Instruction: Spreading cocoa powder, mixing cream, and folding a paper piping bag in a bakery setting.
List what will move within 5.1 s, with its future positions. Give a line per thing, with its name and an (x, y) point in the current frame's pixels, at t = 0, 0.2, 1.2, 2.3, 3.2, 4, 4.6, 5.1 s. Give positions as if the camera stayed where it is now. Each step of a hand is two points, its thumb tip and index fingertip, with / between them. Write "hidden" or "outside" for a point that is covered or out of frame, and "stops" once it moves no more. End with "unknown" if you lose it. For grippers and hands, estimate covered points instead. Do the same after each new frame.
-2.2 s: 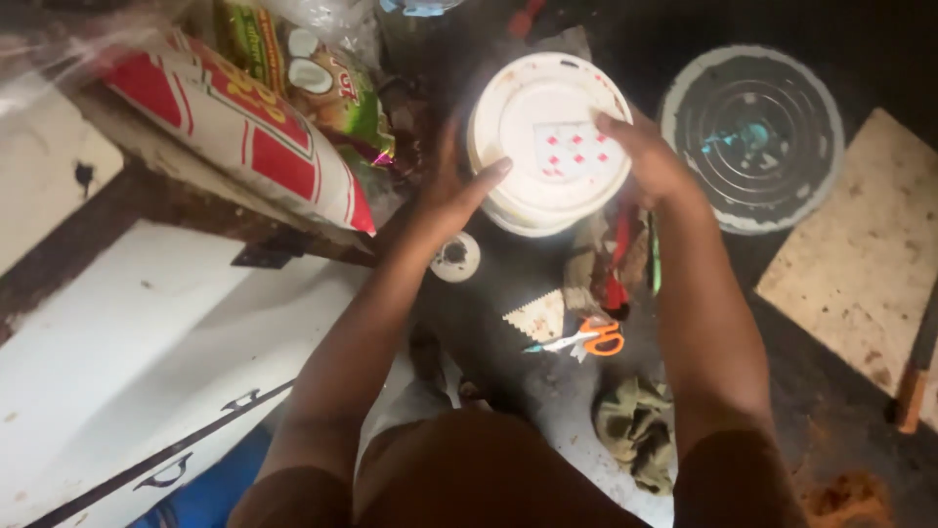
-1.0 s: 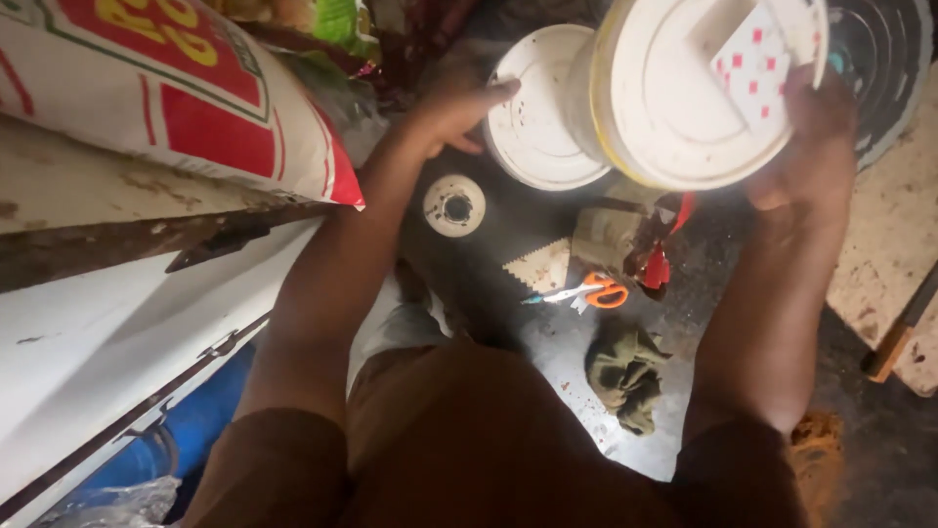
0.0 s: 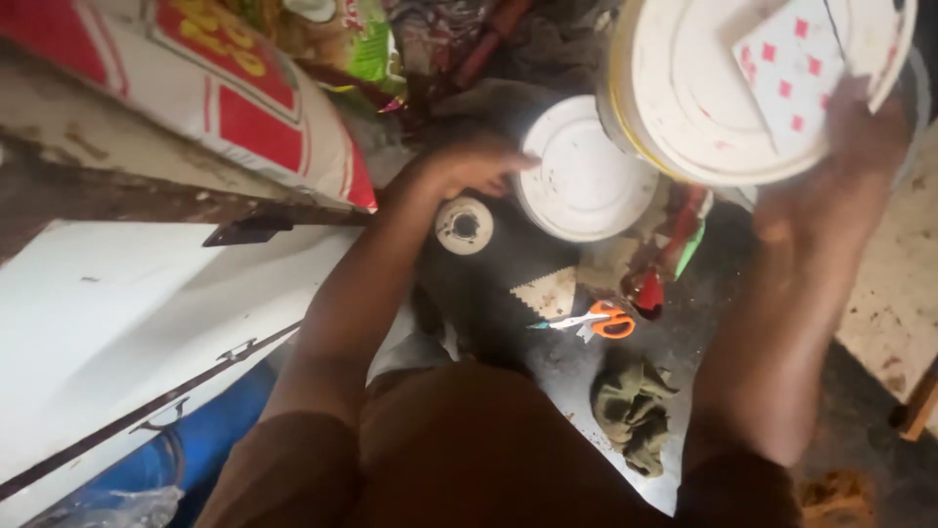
white-lidded tub with yellow band and playing card: (755, 81) (746, 96) (611, 166) stops
black tub with white lid: (586, 169) (551, 196) stops
grey-brown rag: (550, 62) (550, 62) outside (528, 150) hidden hidden hidden hidden
white cabinet door with black handle: (125, 433) (125, 433) (125, 433) (125, 433) outside outside (7, 503) outside
white cabinet door with black handle: (125, 330) (125, 330) (125, 330) (125, 330) (125, 330) (235, 364) (460, 328) outside
left hand: (535, 153)/(531, 159) (502, 139)/(496, 143) outside (456, 360)/(443, 321) (234, 450)/(234, 434) outside (243, 462)/(205, 450) (263, 468)/(169, 458)
right hand: (848, 79)/(841, 24) (830, 109)/(821, 68) (828, 221)/(845, 206) (493, 424)/(460, 361) (295, 406)/(280, 368) (301, 398)/(306, 373) (443, 384)/(440, 375) (396, 441)/(392, 416)

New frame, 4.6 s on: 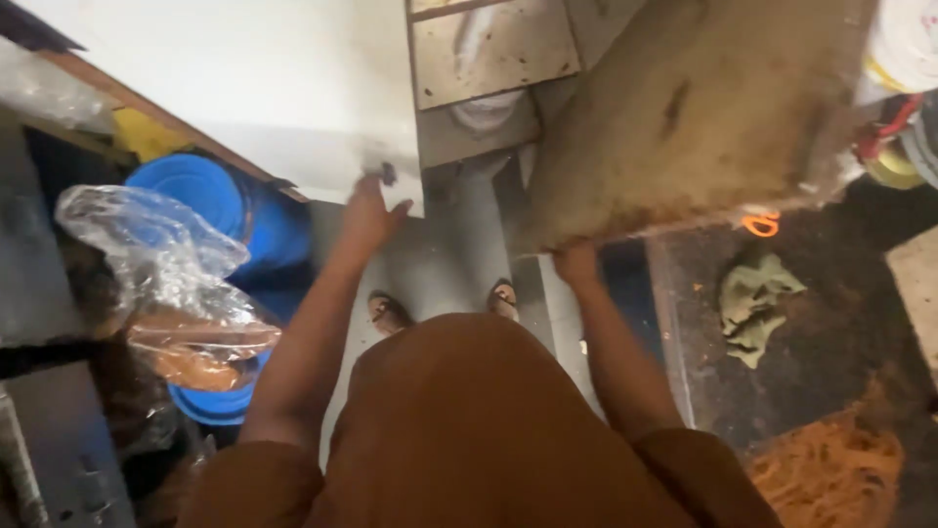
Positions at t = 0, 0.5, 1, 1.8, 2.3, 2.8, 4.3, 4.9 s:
white cabinet door with black handle: (264, 81) (344, 113) (344, 113) (344, 113) hidden hidden hidden hidden
white cabinet door with black handle: (696, 125) (552, 51) (531, 71) (598, 80) hidden hidden hidden hidden
olive green cloth: (755, 305) (755, 305) (762, 290) (678, 352) (779, 392) (903, 441) hidden hidden
left hand: (406, 200)/(377, 174) (487, 168)/(436, 106) (418, 75)/(370, 47) (699, 314)/(698, 306) (772, 389)/(750, 379) outside/(835, 504) outside outside
right hand: (554, 249)/(551, 243) (555, 234)/(557, 215) (730, 285)/(779, 282) (703, 348)/(708, 342) (709, 445)/(759, 425) outside outside outside

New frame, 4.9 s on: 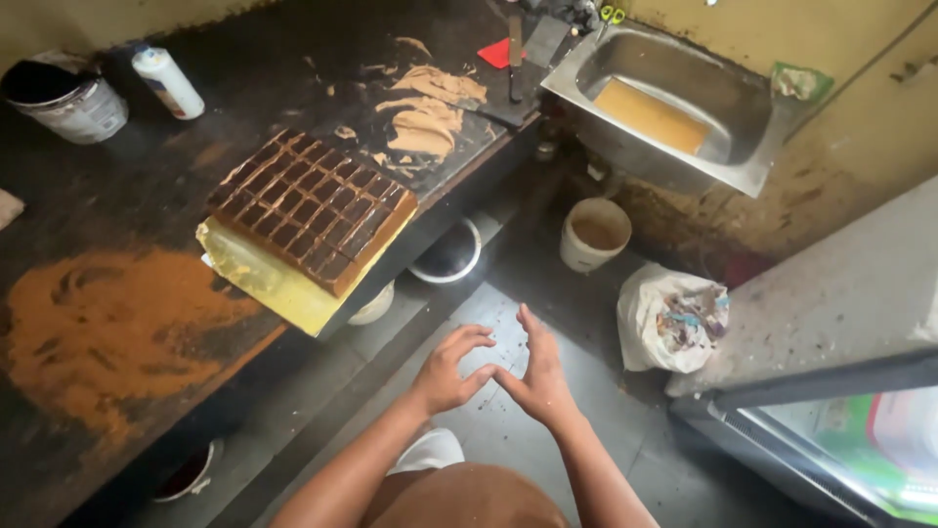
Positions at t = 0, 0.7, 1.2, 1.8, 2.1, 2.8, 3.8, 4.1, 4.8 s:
left hand: (492, 370)/(489, 345) (534, 174)/(536, 153) (569, 125)/(567, 112) (537, 118)/(532, 110) (562, 87)/(560, 82) (580, 61)/(575, 59) (533, 85)/(522, 80) (530, 71)/(511, 69) (363, 309)/(348, 300)
right hand: (494, 370)/(527, 308) (551, 182)/(565, 139) (579, 120)/(572, 99) (554, 95)/(549, 79) (591, 75)/(587, 72) (594, 27)/(599, 13) outside (517, 17)/(510, 6) (451, 280)/(426, 283)

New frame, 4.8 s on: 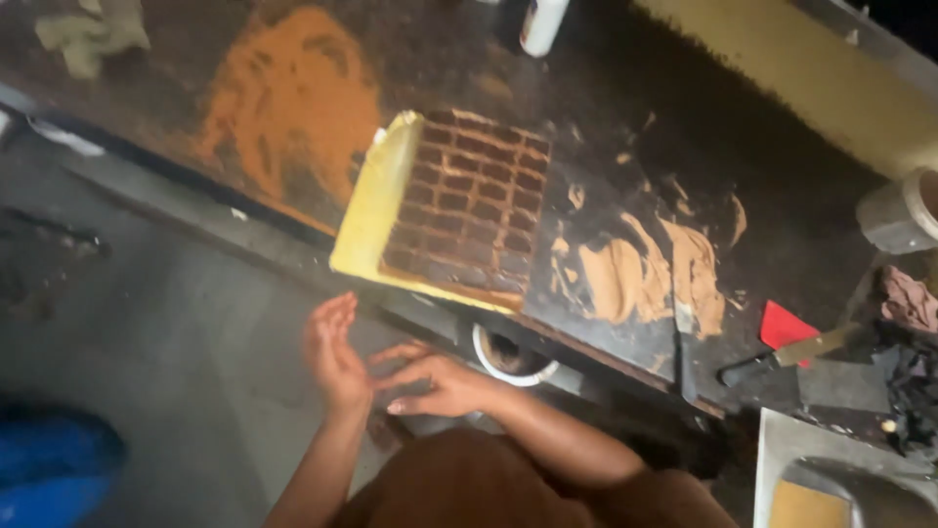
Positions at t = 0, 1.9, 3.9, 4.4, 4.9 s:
left hand: (321, 330)/(338, 305) (308, 160)/(320, 164) (301, 133)/(309, 130) (156, 133)/(161, 125) outside

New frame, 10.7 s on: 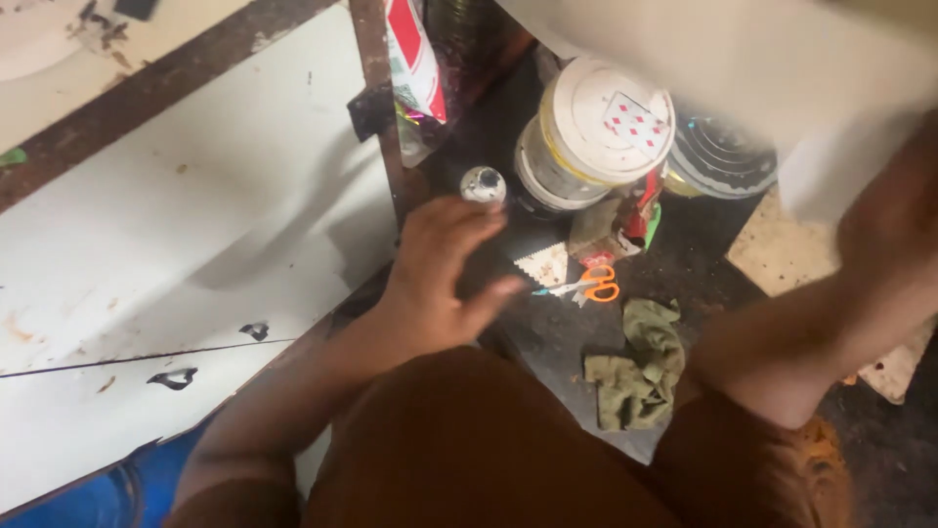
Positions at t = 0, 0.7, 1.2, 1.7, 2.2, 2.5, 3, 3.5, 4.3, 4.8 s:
small white parchment paper piece: hidden (599, 198) (516, 244) (379, 288) (355, 301) (355, 314) (303, 334) (228, 450) outside outside
large white parchment paper sheet: (762, 88) (686, 188) (564, 126) (568, 127) (524, 80) (508, 63) (468, 132) (468, 132) hidden hidden
left hand: (517, 280)/(498, 219) (568, 320)/(583, 241) (460, 282)/(489, 246) (309, 330)/(300, 311) (284, 335)/(278, 315) (293, 338)/(287, 323) (289, 350)/(276, 370) outside unknown
right hand: (853, 206)/(862, 171) (575, 293)/(574, 285) (655, 163)/(645, 153) (644, 165)/(631, 152) unknown

